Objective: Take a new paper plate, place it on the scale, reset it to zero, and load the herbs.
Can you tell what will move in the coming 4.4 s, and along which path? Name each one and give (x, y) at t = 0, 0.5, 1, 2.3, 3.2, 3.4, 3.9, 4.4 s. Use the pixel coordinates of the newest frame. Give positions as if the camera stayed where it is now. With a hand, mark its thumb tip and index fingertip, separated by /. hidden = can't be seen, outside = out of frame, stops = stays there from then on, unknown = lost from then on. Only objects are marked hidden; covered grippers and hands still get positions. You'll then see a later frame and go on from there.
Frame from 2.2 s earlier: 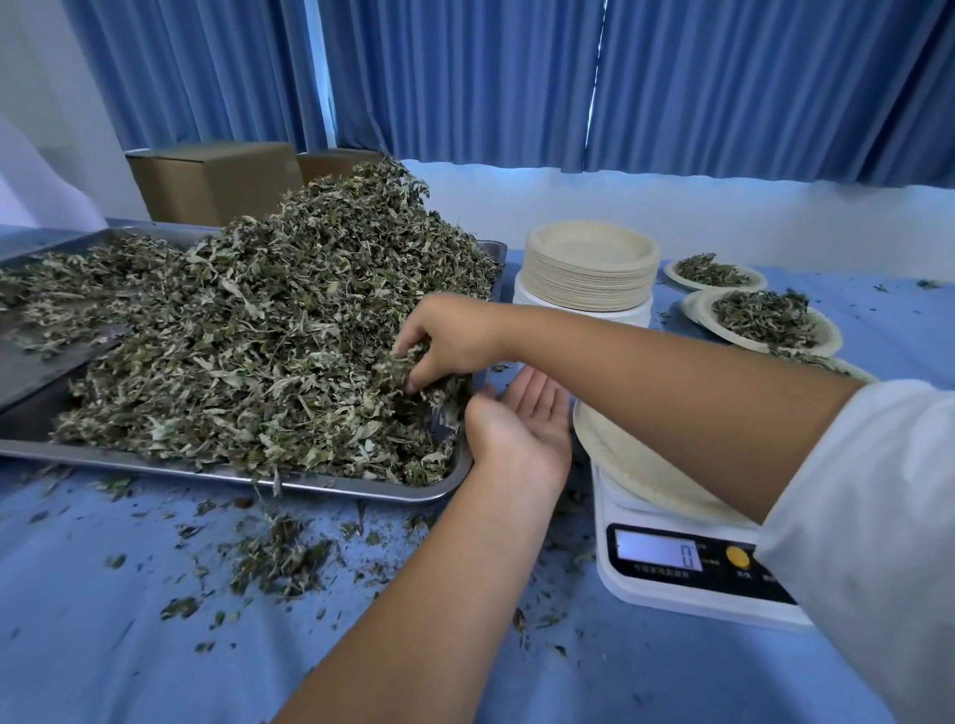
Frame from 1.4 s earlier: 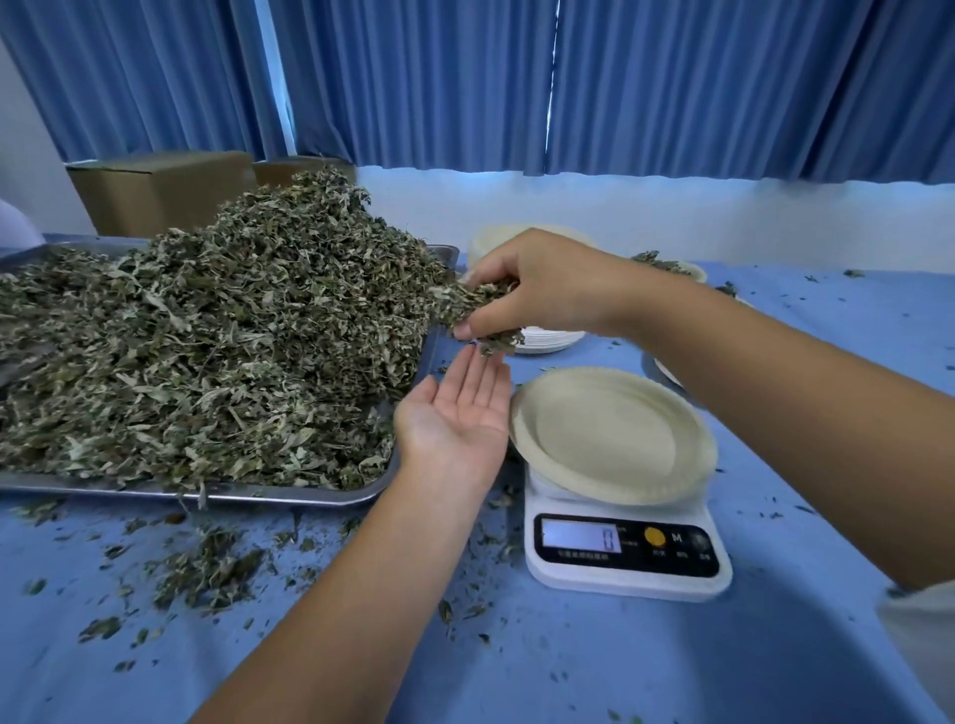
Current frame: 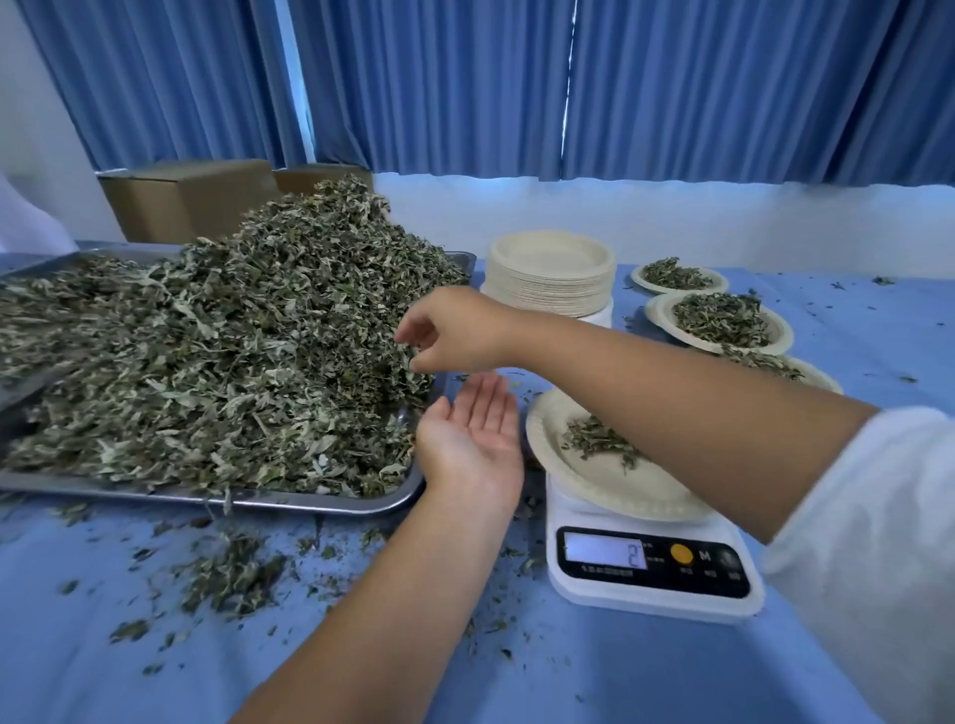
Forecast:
bunch of dried herbs: hidden (385, 367) (386, 355) (638, 388) (639, 415) (639, 415) (633, 427) (631, 424)
right hand: (410, 363)/(396, 339) (382, 393)/(372, 354) (379, 376)/(371, 336) (613, 388)/(611, 370) (628, 362)/(613, 364) (631, 358)/(618, 360) (619, 427)/(613, 403) (599, 359)/(594, 349)

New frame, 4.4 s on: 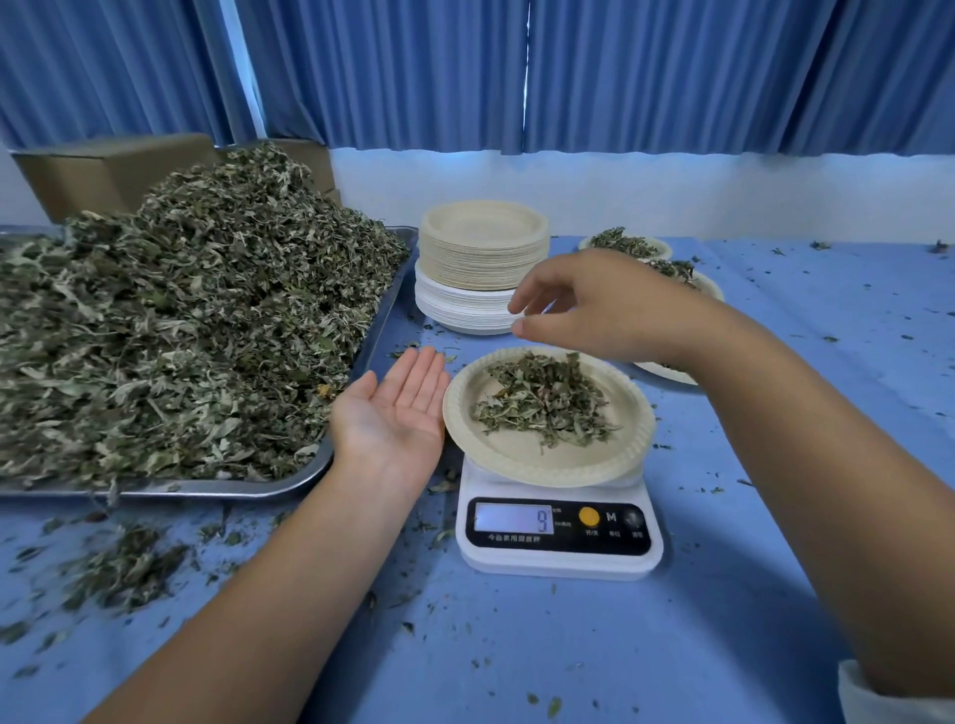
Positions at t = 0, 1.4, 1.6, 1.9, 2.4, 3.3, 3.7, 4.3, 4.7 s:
pinch of dried herbs: hidden hidden (285, 425) (282, 373) (427, 356) hidden hidden hidden hidden
bunch of dried herbs: hidden hidden hidden hidden hidden hidden (274, 430) (333, 327) (487, 360)
right hand: (508, 326)/(506, 317) (294, 459)/(280, 418) (290, 437)/(273, 415) (285, 383)/(272, 363) (415, 360)/(408, 344) (291, 418)/(273, 400) (277, 446)/(280, 420) (343, 334)/(341, 328) (483, 358)/(489, 350)

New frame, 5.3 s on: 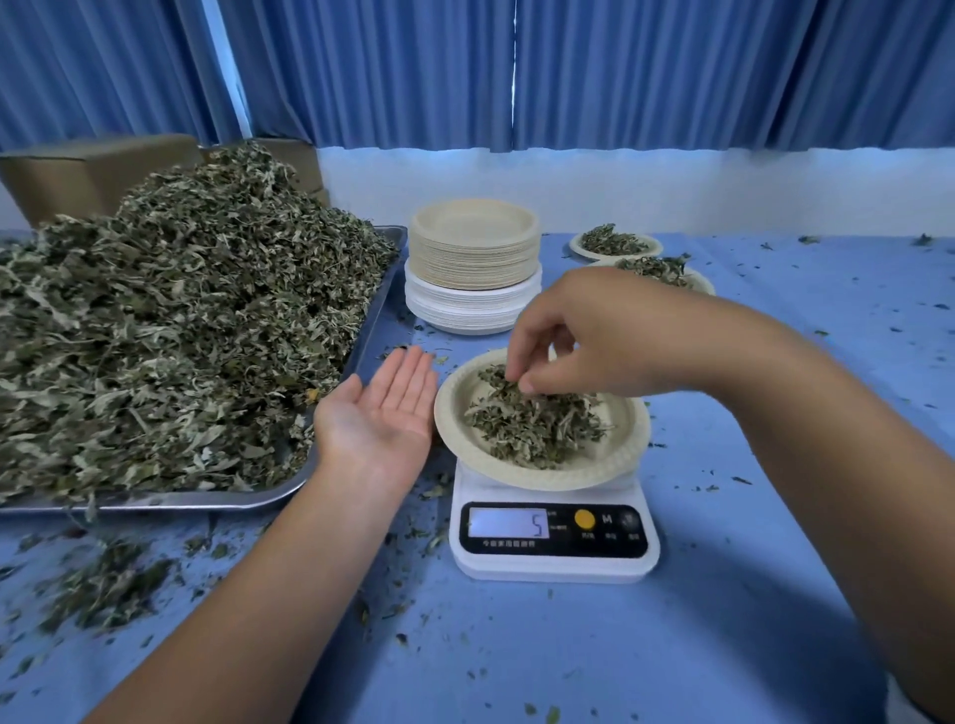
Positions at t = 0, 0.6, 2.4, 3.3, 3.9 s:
pinch of dried herbs: hidden hidden (278, 441) (382, 356) (528, 372)
right hand: (511, 387)/(506, 386) (522, 385)/(511, 391) (277, 457)/(267, 426) (386, 367)/(373, 354) (521, 364)/(520, 363)

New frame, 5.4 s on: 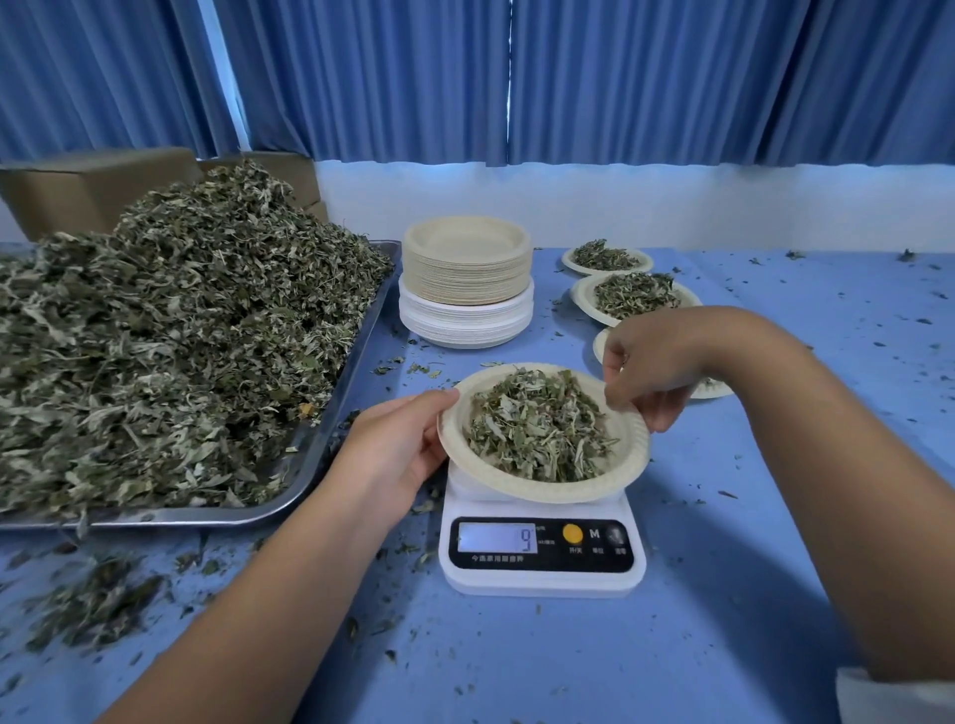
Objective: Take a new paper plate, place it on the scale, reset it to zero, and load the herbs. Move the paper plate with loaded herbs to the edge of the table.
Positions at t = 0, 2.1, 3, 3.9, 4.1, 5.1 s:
beige paper plate: (543, 431) (627, 248) (616, 261) stops
beige paper plate: (467, 240) (467, 240) (467, 240) (467, 240) (467, 240) (470, 212)
left hand: (460, 399)/(463, 406) (579, 242)/(576, 234) (585, 250)/(583, 264) (571, 221)/(595, 214) (530, 212)/(553, 213) (473, 216)/(474, 243)
right hand: (616, 398)/(620, 405) (676, 251)/(678, 247) (658, 264)/(661, 266) (577, 217)/(579, 213) (541, 216)/(544, 212) (513, 218)/(503, 219)

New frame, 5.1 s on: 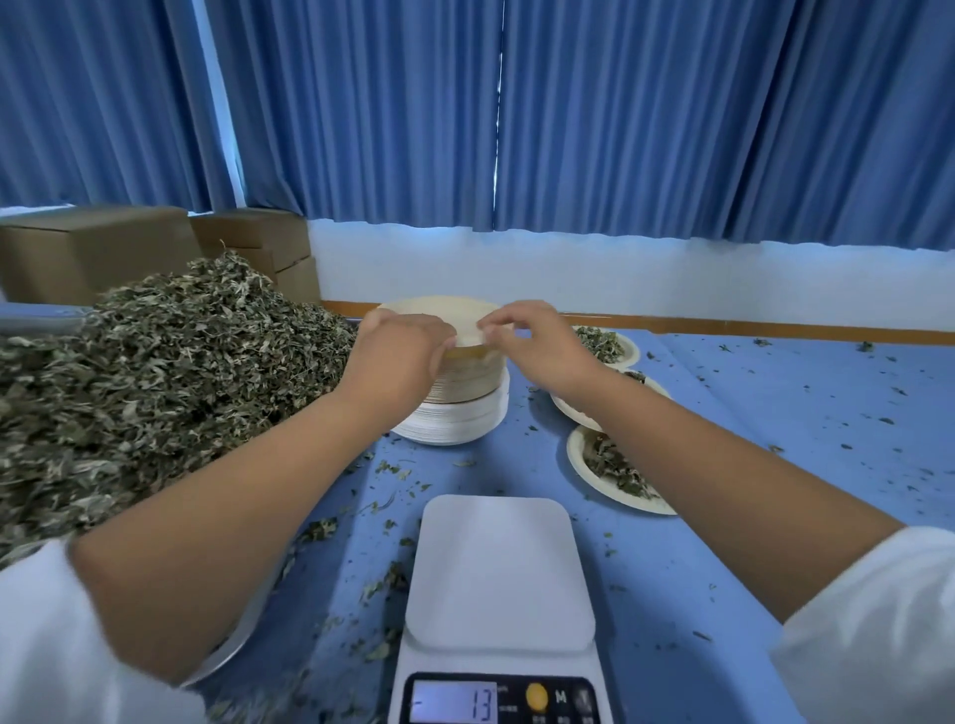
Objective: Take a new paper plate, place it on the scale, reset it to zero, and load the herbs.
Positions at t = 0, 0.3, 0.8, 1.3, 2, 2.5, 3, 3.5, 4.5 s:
beige paper plate: (445, 318) (491, 362) (492, 507) (498, 543) (498, 548) stops
left hand: (446, 327)/(446, 350) (474, 411)/(486, 408) (397, 486)/(405, 447) (415, 516)/(418, 483) (391, 499)/(395, 482) (359, 507)/(380, 498) (358, 510)/(380, 499) (315, 517)/(357, 503) (276, 490)/(322, 458)
right hand: (486, 327)/(477, 326) (553, 372)/(547, 370) (563, 512)/(569, 517) (575, 523)/(615, 554) (576, 488)/(601, 554) (632, 481)/(602, 521) (629, 488)/(617, 541) (531, 468)/(536, 495) (210, 517)/(211, 440)

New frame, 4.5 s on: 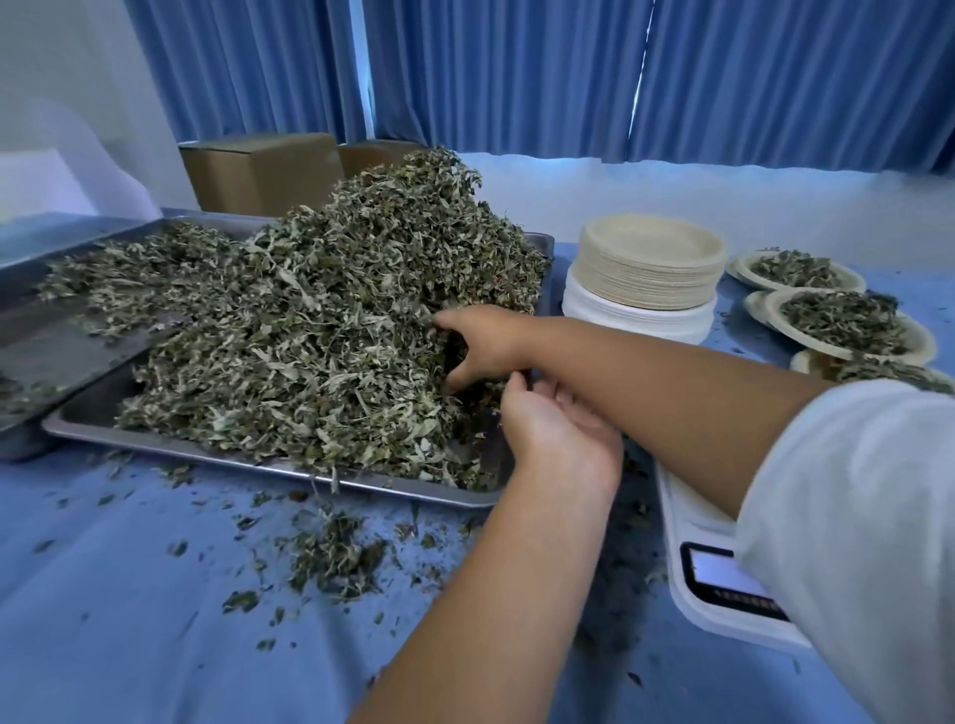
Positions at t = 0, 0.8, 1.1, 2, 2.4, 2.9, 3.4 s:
bunch of dried herbs: hidden (465, 351) (463, 337) (591, 293) (727, 338) (768, 424) (759, 458)
left hand: (524, 362)/(567, 337) (549, 372)/(592, 357) (547, 372)/(597, 358) (544, 369)/(597, 347) (552, 374)/(608, 354) stops
right hand: (442, 387)/(433, 322) (450, 366)/(438, 336) (450, 349)/(436, 321) (576, 296)/(583, 284) (722, 344)/(696, 315) (745, 428)/(723, 400) (734, 431)/(723, 422)

